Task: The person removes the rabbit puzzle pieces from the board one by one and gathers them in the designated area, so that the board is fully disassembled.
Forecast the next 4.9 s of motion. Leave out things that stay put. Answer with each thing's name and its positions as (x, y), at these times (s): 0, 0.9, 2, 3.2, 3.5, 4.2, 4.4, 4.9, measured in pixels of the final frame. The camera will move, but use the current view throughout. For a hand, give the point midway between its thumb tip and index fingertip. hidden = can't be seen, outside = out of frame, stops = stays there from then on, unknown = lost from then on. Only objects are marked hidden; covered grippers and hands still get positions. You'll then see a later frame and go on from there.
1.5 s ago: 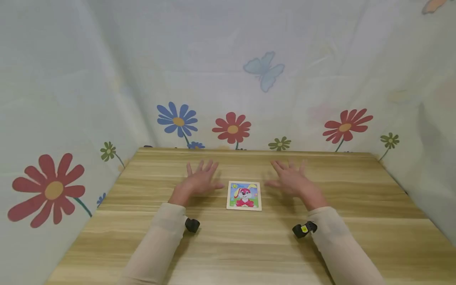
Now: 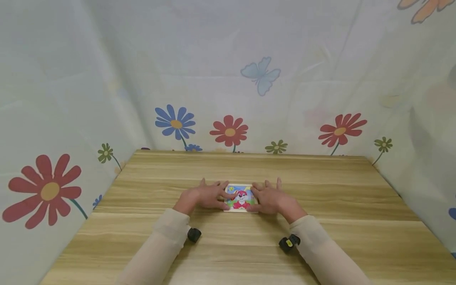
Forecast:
blue puzzle corner piece with yellow sun: (232, 188) (230, 189) (231, 188) (267, 187) (267, 187) hidden hidden hidden
right hand: (244, 196) (228, 187) (231, 182) (261, 185) (261, 186) (241, 183) (231, 187) (232, 190)

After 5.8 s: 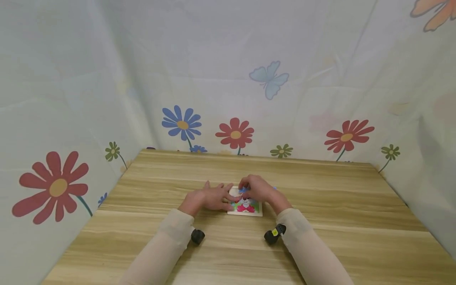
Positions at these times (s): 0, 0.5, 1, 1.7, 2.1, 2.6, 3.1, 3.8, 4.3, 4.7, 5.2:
blue puzzle edge piece with pink rabbit forehead: (244, 192) (243, 191) (254, 183) (286, 187) (286, 191) stops
right hand: (235, 191) (237, 190) (248, 180) (281, 184) (280, 188) (277, 187) (276, 187) (277, 187) (273, 182) (252, 188) (244, 193)

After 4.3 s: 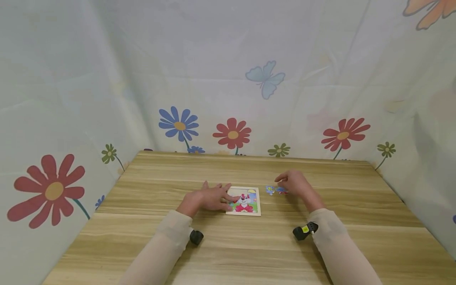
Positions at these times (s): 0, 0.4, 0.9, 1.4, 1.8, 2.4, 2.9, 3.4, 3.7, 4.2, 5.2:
blue puzzle corner piece with yellow rabbit ear: (252, 192) (252, 192) (252, 193) (252, 193) (252, 192) (253, 191) (273, 183) (293, 185) (297, 189) stops
right hand: (271, 181) (250, 188) (242, 193) (243, 194) (242, 191) (244, 189) (265, 181) (284, 181) (288, 185) (287, 189) (286, 190)

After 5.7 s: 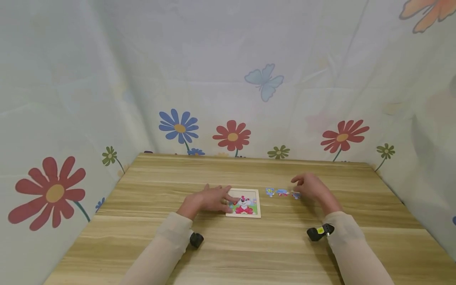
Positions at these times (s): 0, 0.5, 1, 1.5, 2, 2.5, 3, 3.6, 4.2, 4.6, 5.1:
blue puzzle edge piece with drooping rabbit ear: hidden (233, 201) (233, 201) (232, 200) (232, 200) (233, 199) (237, 196) (260, 192) (271, 200) stops
right hand: (286, 186) (254, 190) (232, 200) (232, 200) (232, 200) (232, 198) (236, 194) (257, 189) (268, 199) stops

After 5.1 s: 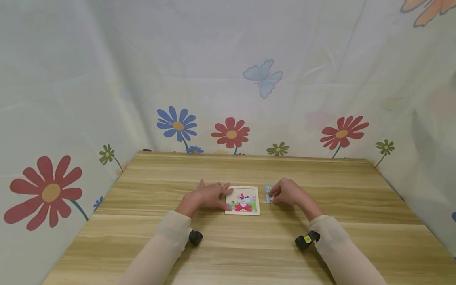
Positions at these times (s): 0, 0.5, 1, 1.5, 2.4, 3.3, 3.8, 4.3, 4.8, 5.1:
puzzle piece with pink and white rabbit face: (243, 198) (243, 198) (243, 198) (243, 198) (242, 196) (242, 196) (243, 195) (243, 194) (270, 193) (284, 196)
right hand: (266, 198) (266, 198) (256, 192) (237, 195) (236, 197) (237, 195) (237, 195) (238, 193) (265, 189) (280, 192)

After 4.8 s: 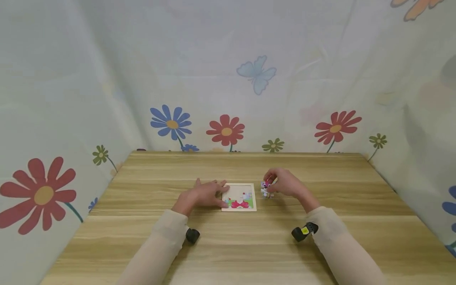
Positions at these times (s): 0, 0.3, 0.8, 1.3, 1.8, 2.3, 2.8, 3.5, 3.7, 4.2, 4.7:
puzzle piece with pink and white rabbit face: (266, 189) (279, 192) (278, 194) (276, 194) (277, 195) (276, 198) hidden hidden hidden hidden hidden
right hand: (260, 185) (275, 188) (272, 192) (272, 193) (272, 188) (253, 186) (240, 194) (241, 195) (241, 194) (241, 195) (242, 189)

